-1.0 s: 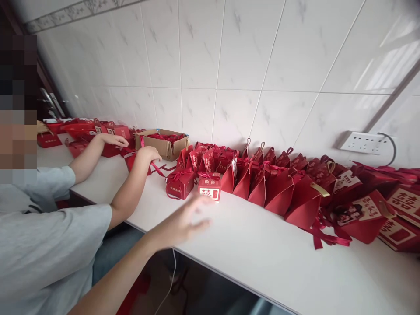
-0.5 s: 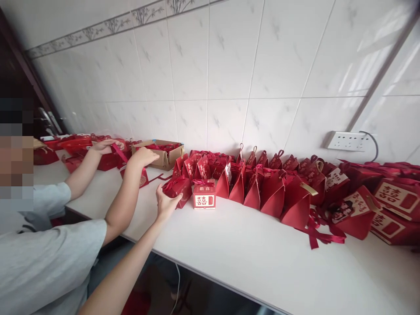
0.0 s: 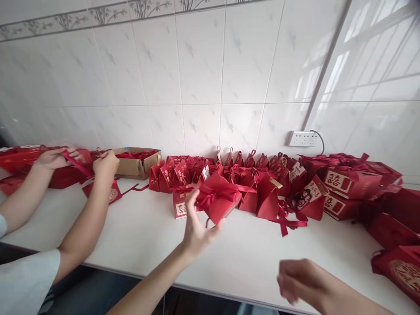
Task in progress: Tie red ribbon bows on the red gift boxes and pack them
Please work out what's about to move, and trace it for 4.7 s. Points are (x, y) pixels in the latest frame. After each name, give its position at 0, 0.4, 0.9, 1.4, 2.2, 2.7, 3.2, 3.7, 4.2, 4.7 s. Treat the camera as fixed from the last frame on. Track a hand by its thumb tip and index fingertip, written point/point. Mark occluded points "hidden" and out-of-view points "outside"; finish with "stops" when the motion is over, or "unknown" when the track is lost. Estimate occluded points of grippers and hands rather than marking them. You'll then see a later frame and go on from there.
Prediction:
red gift box with ribbon bow and cord handle: (217, 198) (238, 222) (239, 221) (236, 219) (238, 211) (238, 211) (238, 211) (238, 211) (239, 212) (240, 215)
left hand: (221, 217)/(198, 191) (218, 208)/(216, 202) (222, 195)/(224, 198) (229, 200)/(225, 204) (229, 200)/(222, 207) (226, 199)/(221, 204) (217, 194)/(213, 199) (209, 191)/(206, 194) (206, 189)/(209, 195) unknown
right hand: (273, 282)/(285, 304) (261, 213)/(259, 217) (258, 201)/(250, 202) (243, 227)/(248, 213) (252, 200)/(256, 214) (253, 202)/(257, 213) (264, 199)/(272, 209) (279, 198)/(287, 209) (285, 193)/(282, 209) (249, 207)/(251, 218)

